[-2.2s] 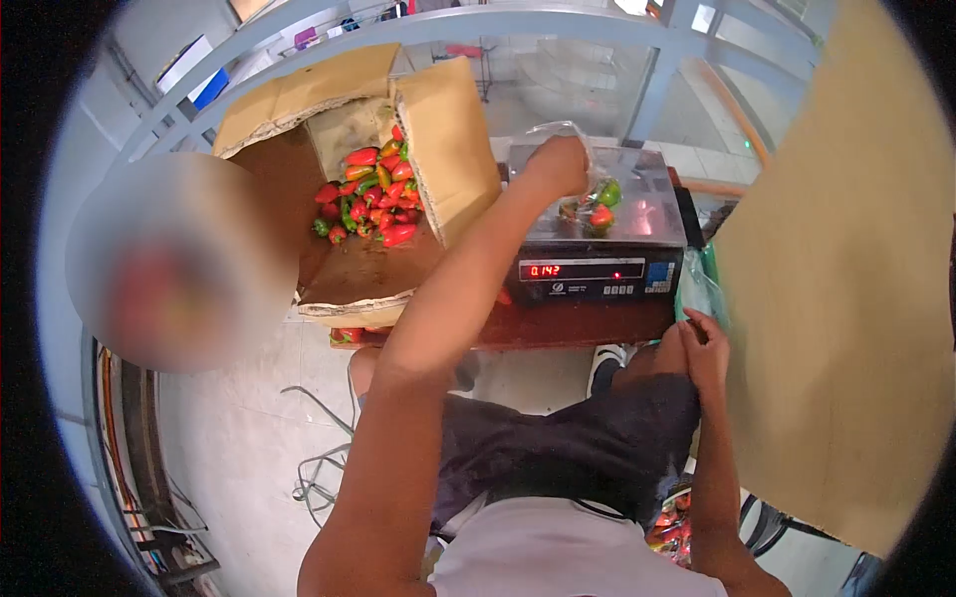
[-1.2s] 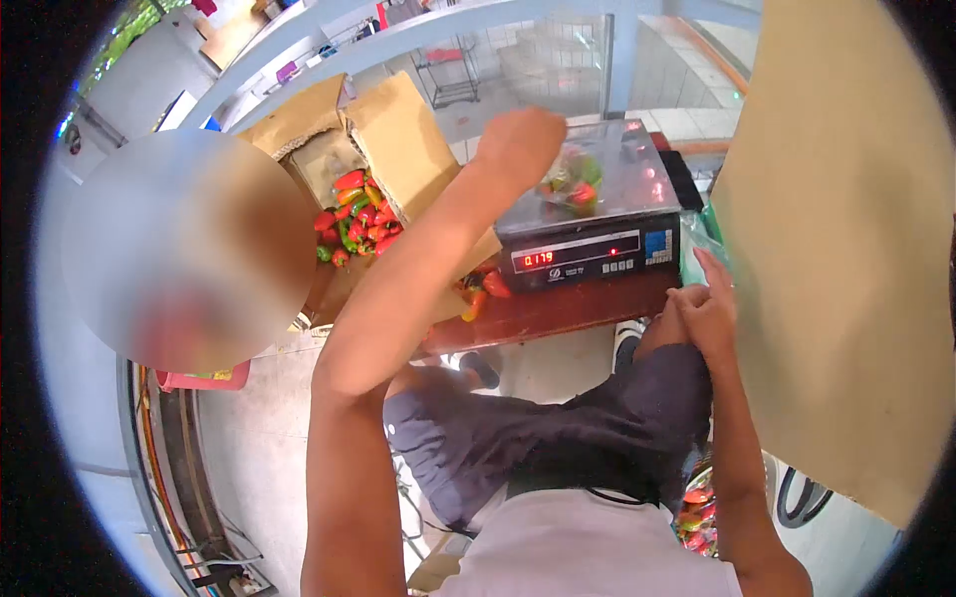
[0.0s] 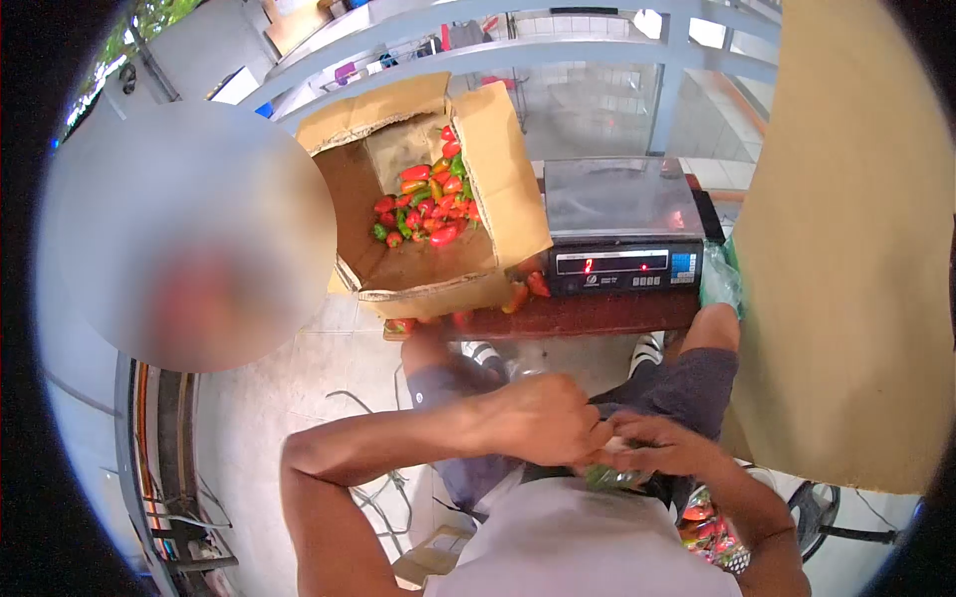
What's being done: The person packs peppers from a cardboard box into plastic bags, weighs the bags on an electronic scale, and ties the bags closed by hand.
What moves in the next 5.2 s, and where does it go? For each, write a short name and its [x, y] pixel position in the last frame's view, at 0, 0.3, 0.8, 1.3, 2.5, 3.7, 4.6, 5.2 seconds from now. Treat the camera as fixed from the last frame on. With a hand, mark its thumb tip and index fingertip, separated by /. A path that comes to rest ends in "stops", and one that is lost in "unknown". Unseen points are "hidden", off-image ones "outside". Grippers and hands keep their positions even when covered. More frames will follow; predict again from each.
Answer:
clear plastic bag of mixed peppers: [612, 472] [664, 304] [609, 292] [562, 279] [617, 330] [720, 458] [719, 509] [719, 509]
left hand: [582, 449]/[584, 427] [604, 467]/[613, 451] [587, 383]/[587, 369] [614, 396]/[627, 385] [624, 361]/[622, 347] [638, 405]/[647, 364] [404, 233]/[407, 226] [599, 333]/[600, 324]
right hand: [613, 466]/[597, 450] [675, 370]/[688, 352] [613, 326]/[629, 320] [635, 321]/[638, 322] [630, 346]/[626, 336] [762, 449]/[728, 439] [691, 380]/[691, 360] [737, 317]/[740, 308]

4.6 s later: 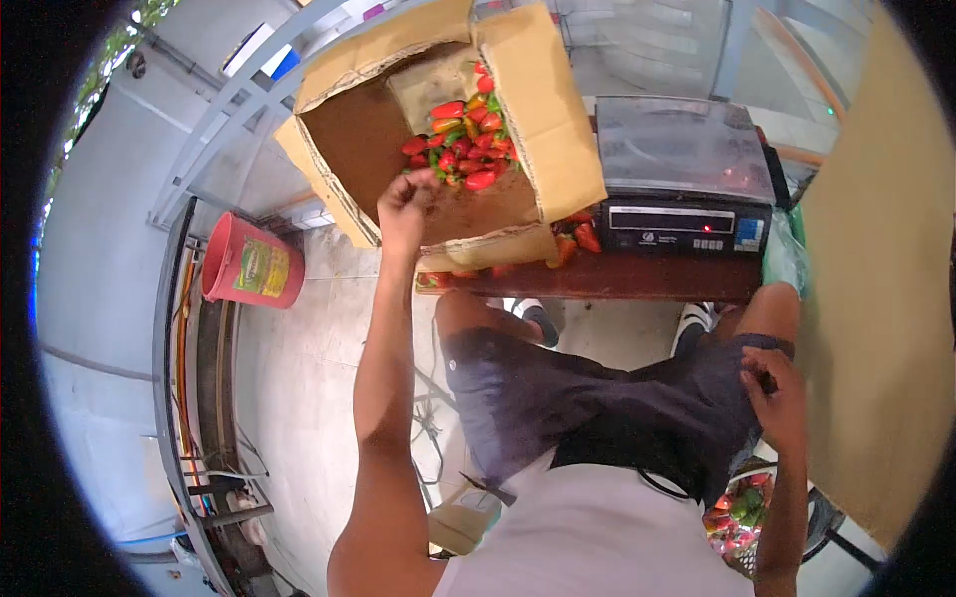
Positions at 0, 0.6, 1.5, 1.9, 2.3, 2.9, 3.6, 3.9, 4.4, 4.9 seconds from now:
clear plastic bag: hidden hidden [793, 248] [797, 244] [792, 253] [708, 309] [625, 301] [619, 303] [622, 303] [643, 319]
left hand: [430, 184]/[434, 174] [654, 308]/[657, 297] [655, 326]/[655, 317] [648, 320]/[646, 312] [638, 328]/[638, 320] [681, 305]/[679, 293] [541, 271]/[558, 287] [540, 276]/[552, 294] [512, 270]/[512, 273] [639, 346]/[641, 351]
right hand: [748, 377]/[752, 355] [801, 302]/[805, 292] [797, 265]/[795, 268] [827, 261]/[821, 258] [801, 279]/[807, 273] [716, 260]/[715, 272] [711, 302]/[702, 299] [702, 314]/[696, 313] [703, 312]/[697, 319] [664, 323]/[660, 319]

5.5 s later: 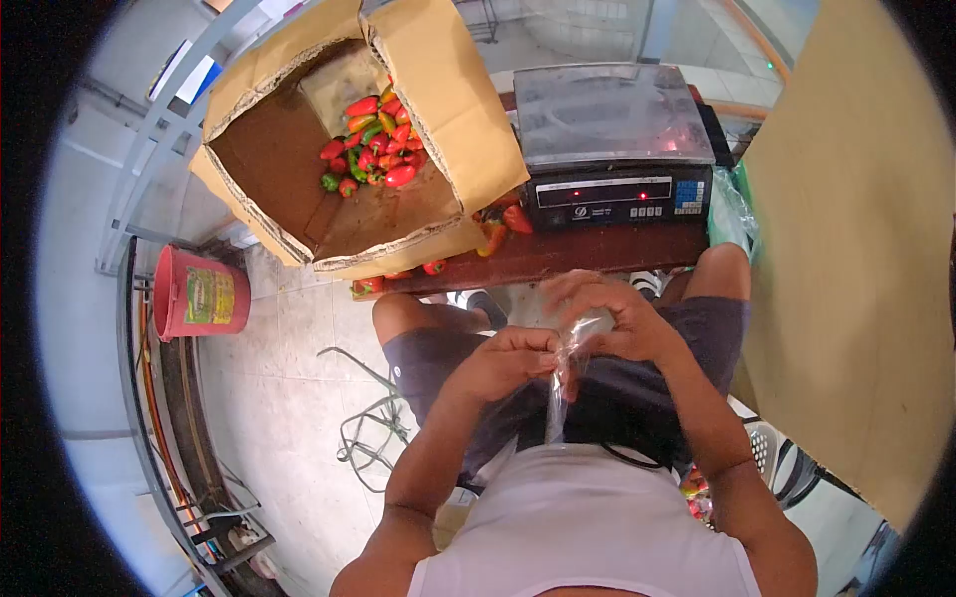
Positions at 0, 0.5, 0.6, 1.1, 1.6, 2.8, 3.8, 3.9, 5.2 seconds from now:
clear plastic bag: [572, 351] [579, 338] [580, 341] [585, 333] [578, 349] [589, 310] [595, 275] [586, 277] [605, 254]
left hand: [558, 353]/[568, 369] [555, 344]/[557, 341] [551, 343]/[552, 346] [560, 339]/[559, 342] [586, 352]/[564, 350] [561, 326]/[552, 307] [590, 333]/[583, 319] [582, 323]/[571, 305] [427, 156]/[422, 142]
right hand: [564, 320]/[572, 313] [590, 303]/[602, 302] [594, 303]/[606, 300] [597, 303]/[610, 300] [583, 338]/[586, 335] [618, 292]/[619, 272] [612, 307]/[602, 298] [613, 306]/[603, 295] [637, 267]/[633, 248]

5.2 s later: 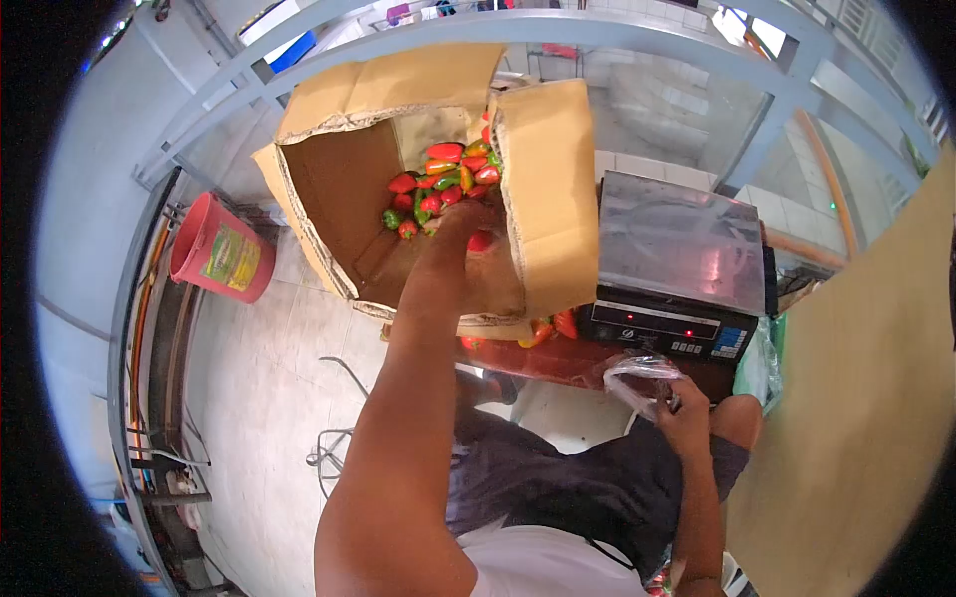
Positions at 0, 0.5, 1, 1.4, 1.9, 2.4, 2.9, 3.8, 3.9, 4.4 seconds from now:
clear plastic bag: [639, 384] [634, 382] [645, 377] [652, 378] [628, 377] [648, 374] [634, 385] [628, 395] [626, 402] [669, 390]
handful of red peppers: hidden hidden [466, 260] [439, 264] [573, 438] [652, 389] [622, 388] [619, 398] [619, 402] [640, 410]
long orange-red pepper: hidden hidden hidden hidden hidden hidden hidden [433, 256] [520, 360] [685, 376]
small green-red pepper: hidden hidden hidden hidden hidden hidden hidden [417, 278] [463, 376] [622, 387]
left hand: [495, 225]/[493, 207] [500, 225]/[503, 210] [500, 260]/[508, 241] [449, 238]/[451, 228] [599, 412]/[620, 411] [641, 359]/[656, 361] [513, 325]/[537, 307] [426, 254]/[428, 267] [488, 348]/[500, 354] [665, 377]/[663, 363]
right hand: [664, 404]/[666, 386] [659, 403]/[661, 384] [661, 398]/[670, 377] [663, 406]/[676, 372] [646, 411]/[653, 371] [647, 406]/[668, 366] [644, 409]/[666, 363] [637, 418]/[651, 379] [628, 426]/[642, 387] [685, 404]/[682, 358]

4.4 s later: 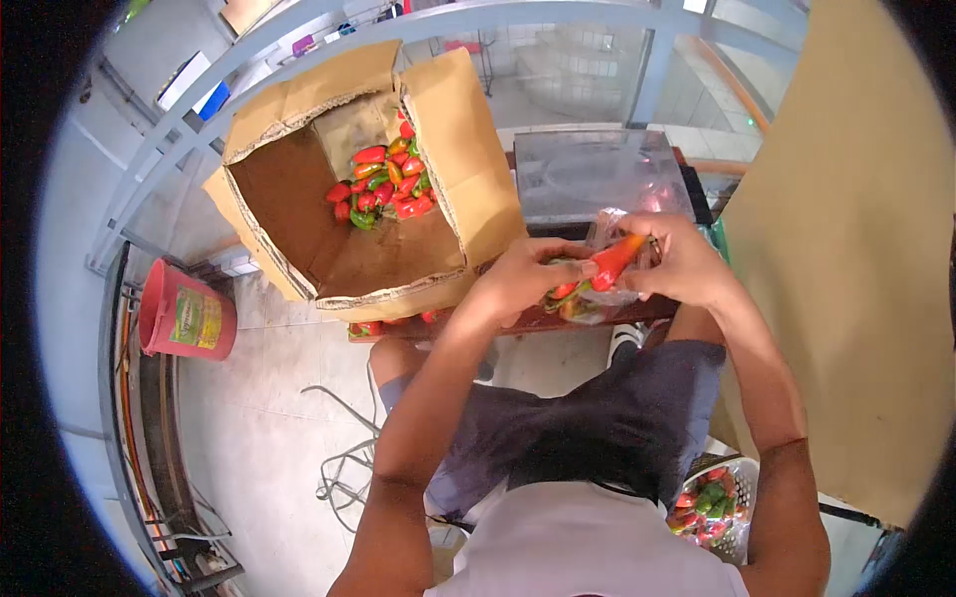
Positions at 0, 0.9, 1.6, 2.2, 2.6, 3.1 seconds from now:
clear plastic bag: [605, 276] [603, 163] [598, 172] [594, 181] [592, 174] [620, 185]
handful of red peppers: [586, 303] [591, 180] [584, 184] stops
long orange-red pepper: [615, 261] hidden hidden hidden [610, 159] [713, 206]
small green-red pepper: [562, 287] [480, 333] [486, 345] [486, 346] [490, 339] [569, 224]
left hand: [595, 264]/[594, 258] [494, 303]/[498, 298] [500, 341]/[500, 332] [508, 348]/[504, 339] [510, 347]/[498, 326] [583, 230]/[562, 212]
right hand: [623, 283]/[607, 246] [621, 161]/[628, 110] [685, 202]/[685, 176] [609, 171]/[613, 170] [613, 162]/[616, 159] [742, 168]/[721, 156]

